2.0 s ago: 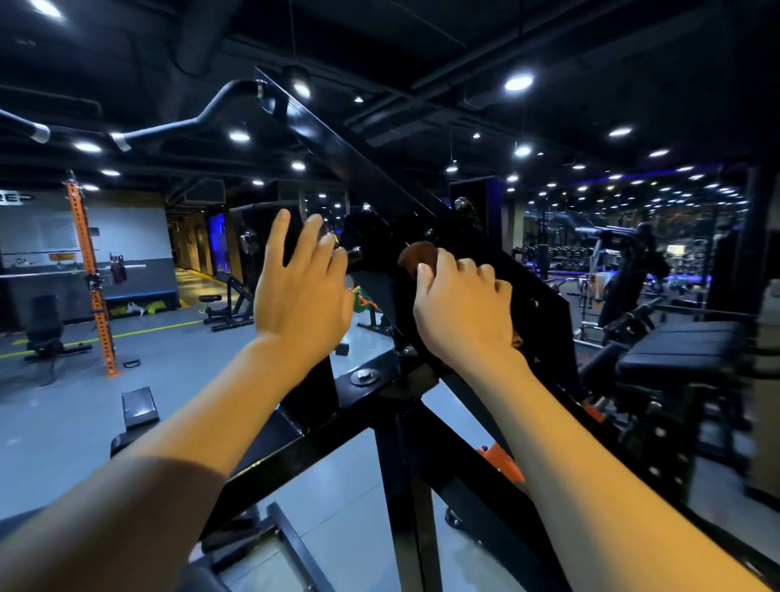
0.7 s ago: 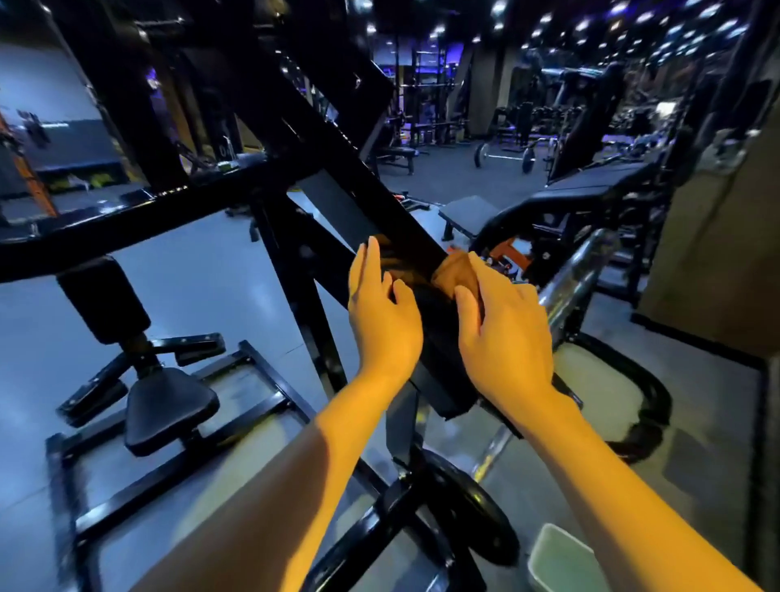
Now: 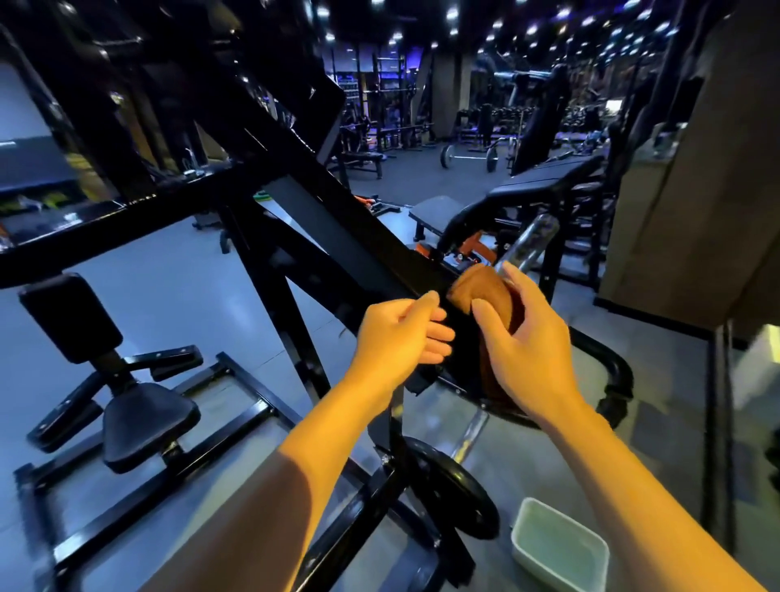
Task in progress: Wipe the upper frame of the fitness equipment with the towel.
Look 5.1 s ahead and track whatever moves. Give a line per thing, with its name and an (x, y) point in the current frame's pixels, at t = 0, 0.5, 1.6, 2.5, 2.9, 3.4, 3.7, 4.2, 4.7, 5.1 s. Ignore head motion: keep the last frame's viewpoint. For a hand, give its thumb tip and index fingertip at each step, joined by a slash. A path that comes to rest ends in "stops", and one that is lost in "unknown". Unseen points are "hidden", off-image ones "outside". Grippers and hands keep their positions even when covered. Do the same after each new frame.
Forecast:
brown towel: (480, 293) (438, 291) (377, 221) (459, 304) (377, 222) (267, 126) (204, 64) outside outside (174, 19)
left hand: (435, 292)/(446, 313) (414, 271)/(425, 271) (323, 242)/(320, 225) (338, 252)/(321, 231) (314, 233)/(338, 222) (189, 152)/(194, 173) (134, 104)/(110, 56) (121, 98)/(104, 47) (119, 106)/(102, 53) (118, 105)/(105, 59)
right hand: (480, 301)/(503, 263) (433, 286)/(430, 254) (379, 257)/(382, 213) (474, 340)/(471, 296) (381, 256)/(386, 213) (283, 174)/(282, 124) (220, 106)/(212, 55) (135, 23)/outside (129, 11)/outside (174, 42)/(190, 22)

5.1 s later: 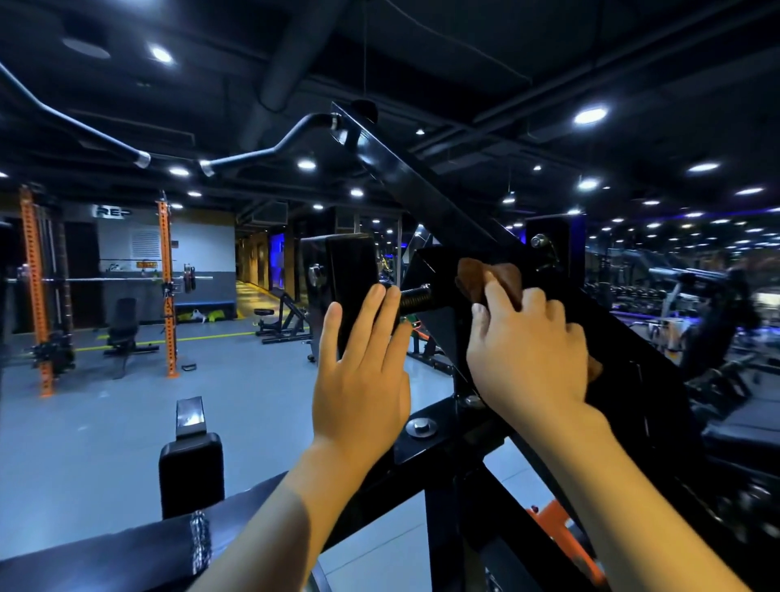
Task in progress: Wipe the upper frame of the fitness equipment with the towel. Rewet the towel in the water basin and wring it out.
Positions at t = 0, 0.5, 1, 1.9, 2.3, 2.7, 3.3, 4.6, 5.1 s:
brown towel: (490, 278) (477, 266) (575, 371) outside outside outside hidden outside outside
left hand: (390, 359)/(396, 311) (388, 362)/(392, 311) (519, 466)/(523, 422) outside outside outside unknown
right hand: (489, 305)/(500, 279) (469, 293)/(480, 262) (569, 427)/(584, 375) outside outside outside unknown

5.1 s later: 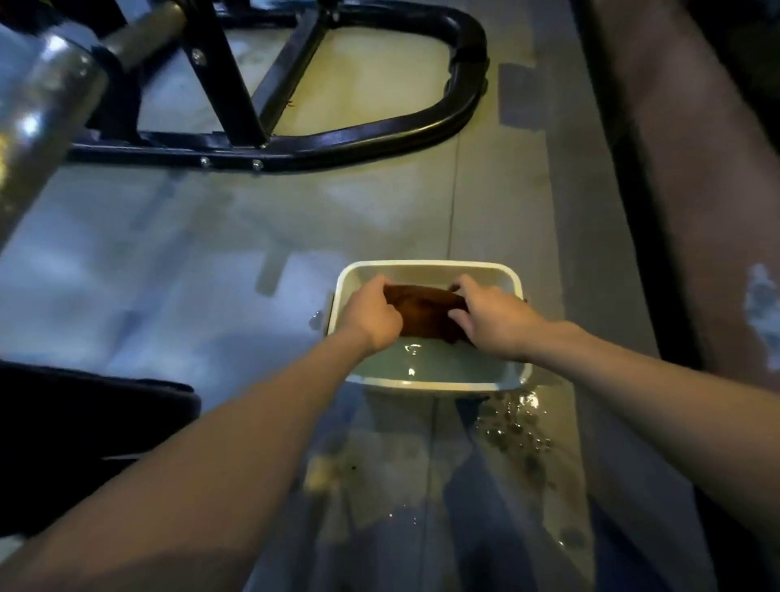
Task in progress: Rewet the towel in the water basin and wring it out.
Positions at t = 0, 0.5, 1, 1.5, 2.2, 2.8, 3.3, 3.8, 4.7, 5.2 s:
brown towel: (424, 311) (425, 353) (430, 332) (432, 338) (425, 341) (411, 332) (407, 340) (406, 334) (424, 332) (428, 341)
left hand: (388, 311)/(398, 297) (401, 366)/(395, 362) (395, 306)/(400, 307) (401, 342)/(404, 301) (412, 354)/(418, 342) (400, 343)/(403, 329) (390, 347)/(395, 342) (393, 349)/(395, 346) (416, 351)/(422, 337) (402, 351)/(402, 354)
right hand: (451, 311)/(453, 294) (453, 351)/(453, 354) (458, 289)/(459, 312) (449, 333)/(433, 311) (431, 356)/(431, 335) (406, 347)/(407, 344) (415, 361)/(410, 336) (424, 353)/(413, 340) (431, 351)/(426, 333) (449, 344)/(438, 348)

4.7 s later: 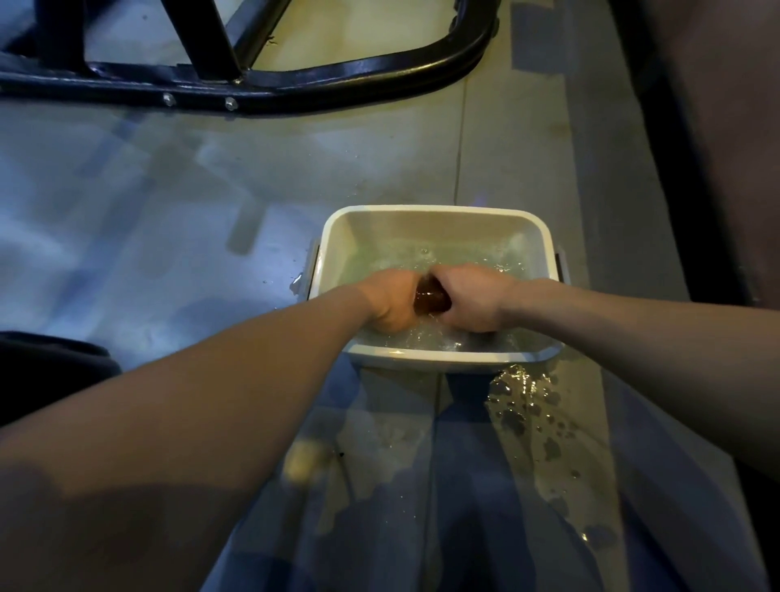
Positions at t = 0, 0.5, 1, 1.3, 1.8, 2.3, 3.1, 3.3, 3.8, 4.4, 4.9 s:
brown towel: (429, 295) (433, 306) (437, 296) (433, 302) (435, 274) (422, 290) (447, 261) (448, 260) (430, 266) (457, 276) (435, 257)
left hand: (419, 318)/(426, 302) (401, 318)/(401, 322) (408, 315)/(411, 310) (417, 319)/(415, 312) (412, 302)/(415, 276) (395, 301)/(387, 294) (433, 295)/(434, 253) (436, 276)/(441, 242) (466, 247)/(467, 284) (443, 281)/(462, 239) (465, 240)/(467, 269)
right hand: (437, 317)/(431, 296) (459, 311)/(444, 316) (458, 311)/(453, 309) (457, 318)/(442, 292) (456, 295)/(448, 272) (477, 277)/(469, 253) (452, 284)/(457, 280) (456, 290)/(462, 277) (458, 265)/(444, 229) (455, 303)/(457, 293) (447, 276)/(448, 213)

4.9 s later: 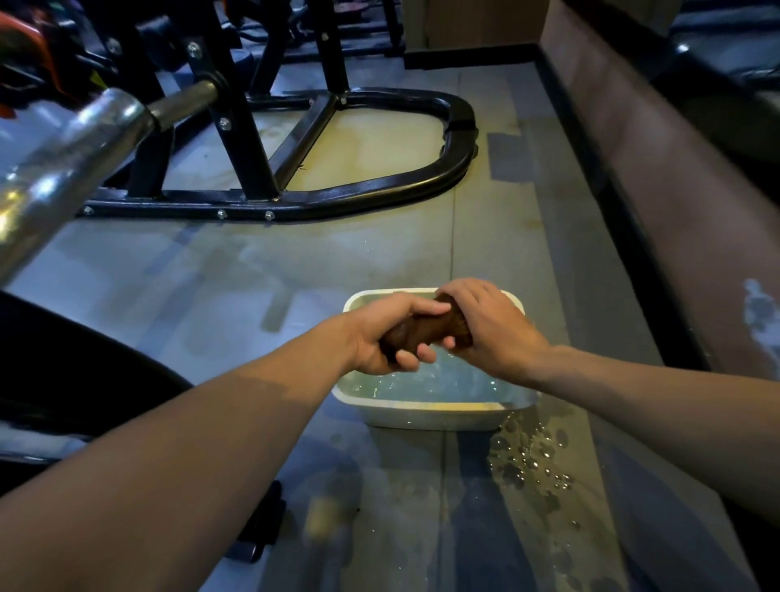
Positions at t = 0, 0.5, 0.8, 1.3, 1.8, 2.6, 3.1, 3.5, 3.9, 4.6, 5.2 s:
brown towel: (429, 327) (445, 328) (443, 337) (427, 328) (443, 330) (432, 302) (427, 332) (446, 314) (439, 322) (435, 310) (460, 288)
left hand: (449, 314)/(453, 335) (428, 346)/(426, 342) (435, 337)/(443, 314) (451, 313)/(457, 337) (431, 337)/(429, 334) (440, 317)/(431, 330) (465, 327)/(453, 348) (431, 336)/(433, 333) (428, 320)/(434, 297) (418, 313)/(422, 296) (456, 312)/(444, 296)
right hand: (440, 342)/(437, 294) (456, 337)/(465, 344) (445, 365)/(454, 365) (446, 335)/(430, 281) (450, 350)/(458, 356) (467, 340)/(450, 261) (437, 314)/(425, 287) (457, 323)/(464, 329) (434, 356)/(437, 356) (426, 326)/(445, 318) (458, 307)/(469, 277)

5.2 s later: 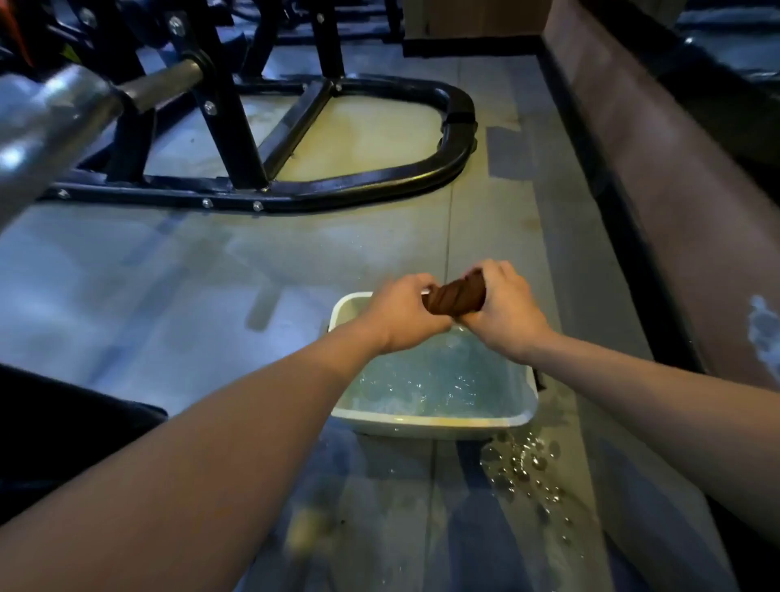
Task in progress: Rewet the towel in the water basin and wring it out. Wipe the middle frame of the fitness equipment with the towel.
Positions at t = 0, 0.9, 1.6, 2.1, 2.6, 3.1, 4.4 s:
right hand: (453, 314)/(466, 283) outside/(732, 383) unknown

